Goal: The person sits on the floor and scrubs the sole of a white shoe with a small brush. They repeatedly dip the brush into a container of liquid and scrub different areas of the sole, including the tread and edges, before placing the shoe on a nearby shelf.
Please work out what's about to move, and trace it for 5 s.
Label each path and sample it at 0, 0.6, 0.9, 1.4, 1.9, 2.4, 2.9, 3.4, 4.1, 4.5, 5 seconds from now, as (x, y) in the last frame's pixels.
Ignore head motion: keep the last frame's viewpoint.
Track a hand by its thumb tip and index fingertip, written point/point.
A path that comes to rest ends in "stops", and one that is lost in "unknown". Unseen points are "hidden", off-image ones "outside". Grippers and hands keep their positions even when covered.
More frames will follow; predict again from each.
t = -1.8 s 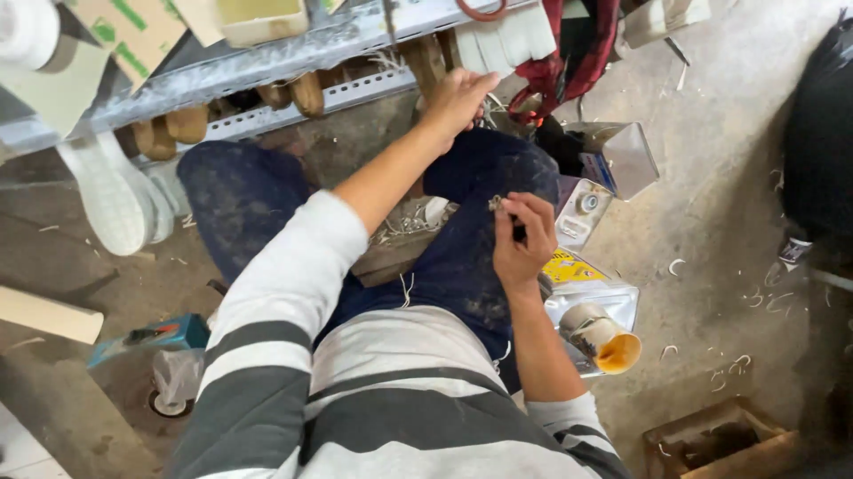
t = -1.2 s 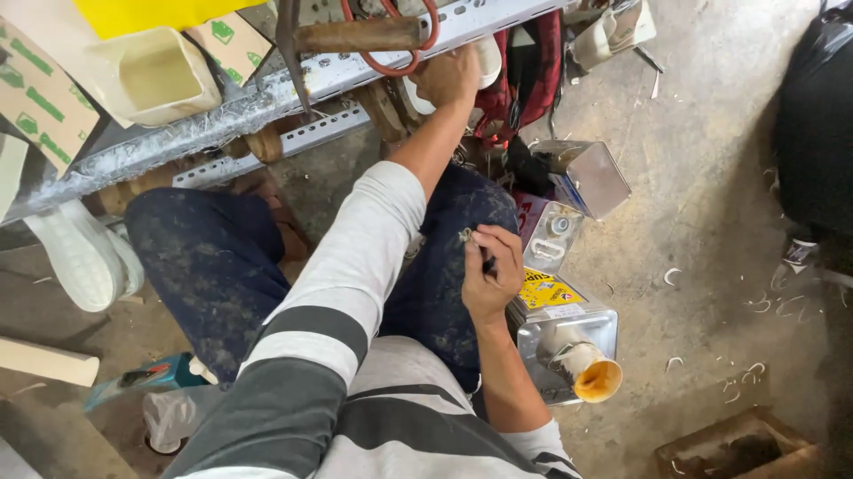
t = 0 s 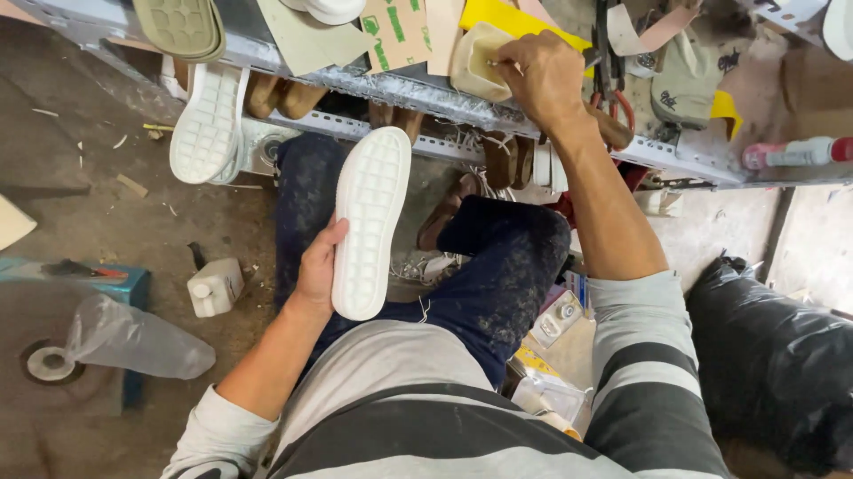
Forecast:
small cloth swab brush: (494, 61) (514, 73) (530, 92) (517, 150) (486, 240) (510, 225) (438, 325) (462, 294) (510, 51) (492, 67) (520, 97)
white rubber shoe sole: (369, 222) (357, 195) (382, 186) (454, 235) (460, 251) (467, 262) (429, 237) (421, 363) (385, 246) (378, 216) (394, 200)
left hand: (346, 224)/(369, 202) (326, 196)/(353, 169) (352, 190)/(372, 148) (427, 264)/(433, 192) (435, 294)/(437, 213) (442, 310)/(441, 222) (405, 257)/(401, 182) (379, 313)/(386, 217) (351, 219)/(399, 199) (343, 206)/(392, 208) (354, 199)/(382, 161)
right hand: (501, 61)/(499, 54) (515, 67)/(517, 67) (540, 88)/(534, 91) (525, 157)/(529, 155) (491, 225)/(487, 228) (531, 205)/(517, 210) (444, 315)/(439, 317) (472, 293)/(463, 286) (511, 49)/(517, 45) (497, 64)/(500, 61) (531, 91)/(527, 93)

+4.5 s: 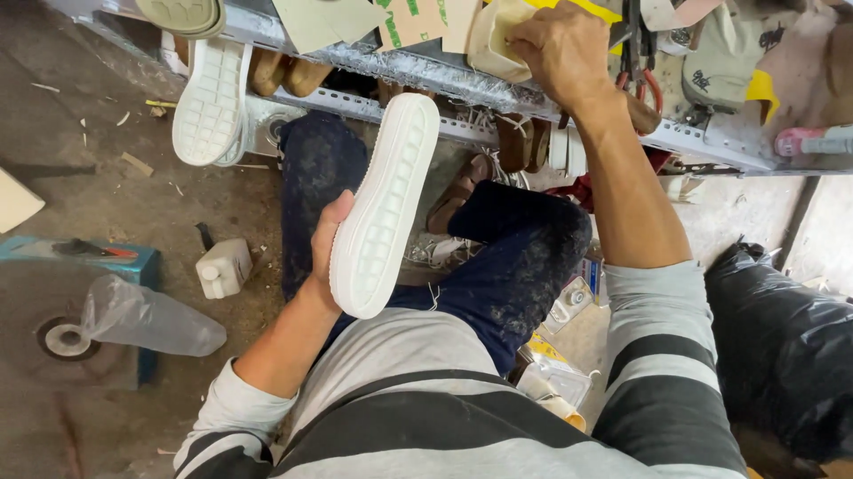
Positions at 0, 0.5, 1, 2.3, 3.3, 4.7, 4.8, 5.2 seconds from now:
small cloth swab brush: (508, 43) (538, 78) (497, 142) (423, 308) (463, 326) (443, 231) (426, 233) (410, 294)
white rubber shoe sole: (384, 205) (401, 190) (439, 240) (416, 250) (412, 242) (410, 266) (408, 263) (395, 244)
left hand: (348, 194)/(399, 196) (360, 189)/(389, 148) (410, 258)/(424, 176) (384, 292)/(385, 175) (391, 311)/(386, 226) (366, 275)/(398, 240) (366, 269)/(397, 235) (354, 256)/(384, 219)
right hand: (514, 39)/(517, 36) (550, 70)/(545, 72) (505, 128)/(504, 136) (436, 304)/(431, 304) (471, 324)/(459, 311) (455, 238)/(449, 234) (431, 238)/(434, 235) (421, 292)/(418, 288)

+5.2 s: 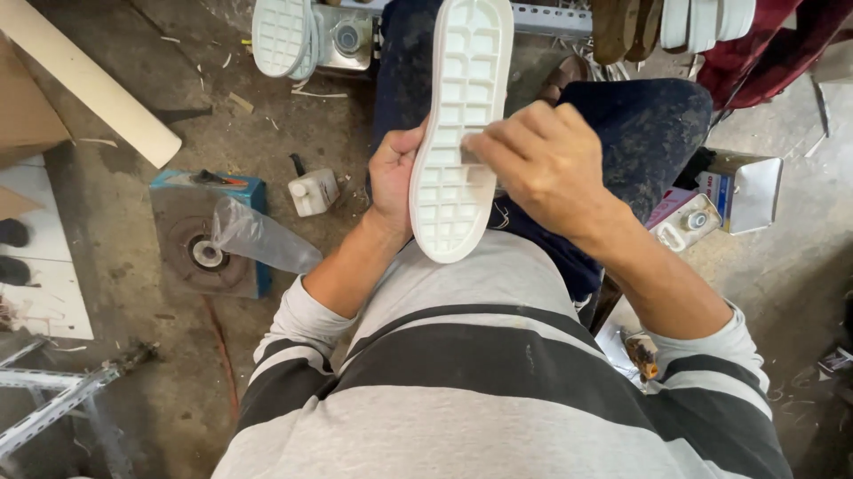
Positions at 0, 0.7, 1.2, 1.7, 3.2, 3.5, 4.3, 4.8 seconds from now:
small cloth swab brush: (468, 149) (632, 107) (617, 8) hidden outside (395, 156) outside (723, 80)
white rubber shoe sole: (461, 122) (291, 4) (435, 136) (469, 167) (497, 196) (523, 160) (457, 116) (313, 38)
left hand: (417, 134)/(448, 95) outside (388, 116)/(458, 116) (451, 146)/(524, 171) (496, 154)/(529, 119) (508, 172)/(527, 129) (436, 111)/(497, 84) (293, 46)/(281, 25)
right hand: (478, 144)/(477, 145) (648, 105)/(645, 101) (639, 5)/outside outside outside (404, 149)/(396, 136) outside (737, 82)/(741, 79)

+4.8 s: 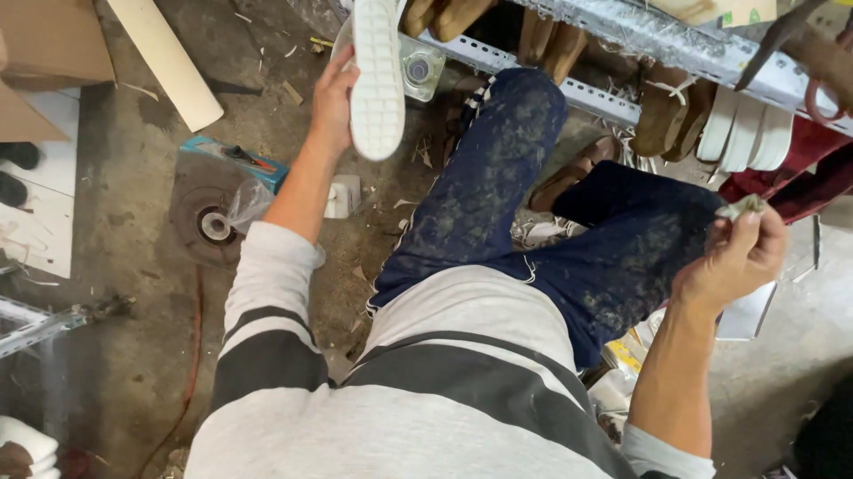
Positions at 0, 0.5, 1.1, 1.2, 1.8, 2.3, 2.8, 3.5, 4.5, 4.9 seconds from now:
small cloth swab brush: (741, 208) (713, 256) (818, 240) (829, 262) (792, 291) outside outside (716, 21) (656, 110) (571, 201)
white rubber shoe sole: (377, 67) (368, 33) (362, 28) stops
white rubber shoe sole: hidden hidden (740, 127) (740, 127) (719, 157) (522, 192) (478, 134) (499, 111) (569, 182) (572, 153)
left hand: (359, 72)/(351, 48) (344, 24)/outside (675, 162)/(683, 156) (752, 158)/(706, 155) (676, 187)/(668, 182) (500, 175)/(541, 182) (453, 125)/(491, 131) (470, 101)/(497, 77) (540, 196)/(559, 132) (541, 194)/(554, 109)
right hand: (753, 213)/(757, 211) (722, 265)/(727, 260) (822, 248)/(831, 245) (836, 277)/(843, 273) (793, 300)/(798, 298) outside outside (736, 15)/(728, 14) (672, 97)/(669, 103) (578, 192)/(572, 194)

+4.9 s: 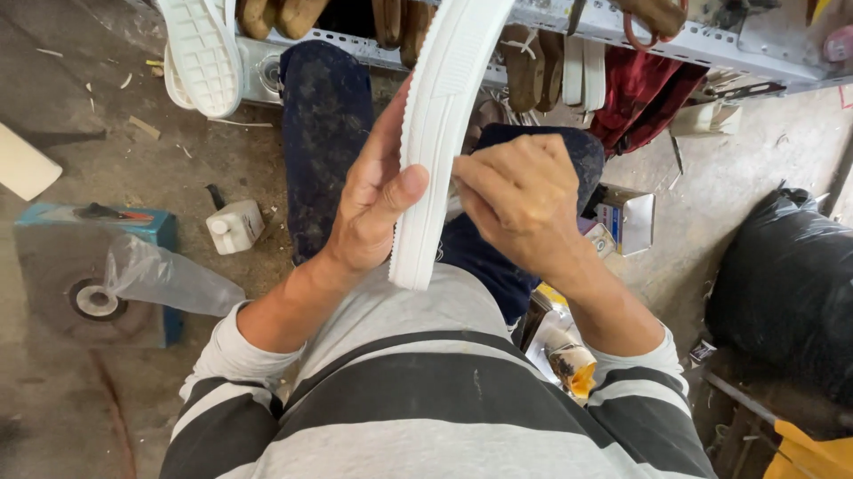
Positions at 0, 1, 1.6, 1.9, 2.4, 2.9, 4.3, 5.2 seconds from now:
small cloth swab brush: (456, 173) (429, 240) (516, 54) outside outside outside (440, 225) (429, 242)
white rubber shoe sole: (437, 126) (387, 138) (389, 234) (368, 198) (357, 127) (391, 115) (420, 135) (369, 158)
left hand: (420, 174)/(411, 85) (354, 180)/(340, 91) (360, 144)/(402, 113) (348, 137)/(395, 154) (320, 110)/(352, 81) (353, 105)/(377, 66) (393, 143)/(403, 68) (362, 260)/(321, 158)
right hand: (460, 162)/(454, 166) (439, 234)/(433, 235) (514, 76)/(511, 48) unknown

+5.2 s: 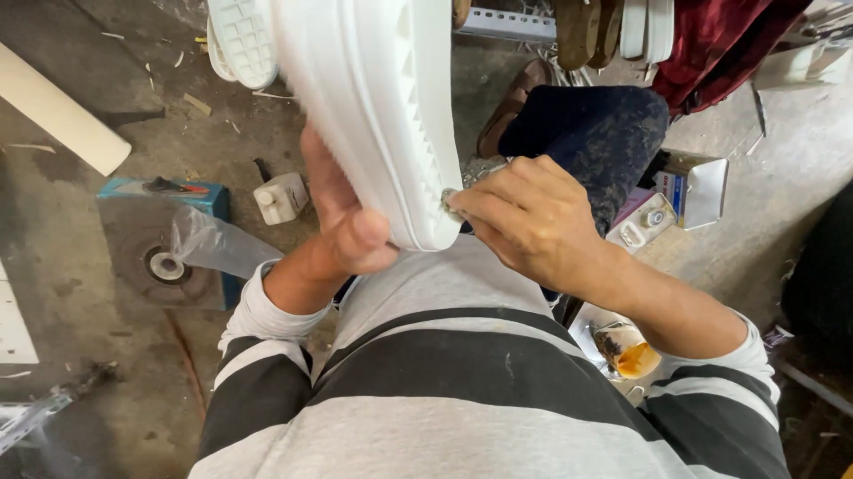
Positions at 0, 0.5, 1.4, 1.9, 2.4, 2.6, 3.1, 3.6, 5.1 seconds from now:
small cloth swab brush: (452, 202) (446, 196) (436, 186) (438, 172) (430, 224) (453, 148) (452, 141) (441, 148) (427, 179)
white rubber shoe sole: (380, 106) (437, 288) (456, 144) (454, 152) (439, 120) (455, 131) (449, 132) stops
left hand: (377, 217)/(330, 108) (405, 181)/(425, 106) (409, 138)/(453, 103) (407, 155)/(444, 112) (390, 127)/(425, 95) (410, 122)/(443, 86) (408, 123)/(439, 88) (407, 121)/(432, 86) (396, 119)/(435, 113)
right hand: (459, 198)/(456, 200) (459, 228)/(454, 239) (438, 183)/(436, 183) (456, 162)/(450, 167) (451, 222)/(434, 226) (467, 138)/(457, 135) (452, 152)/(453, 135) (455, 137)/(447, 138) (438, 178)/(436, 174)

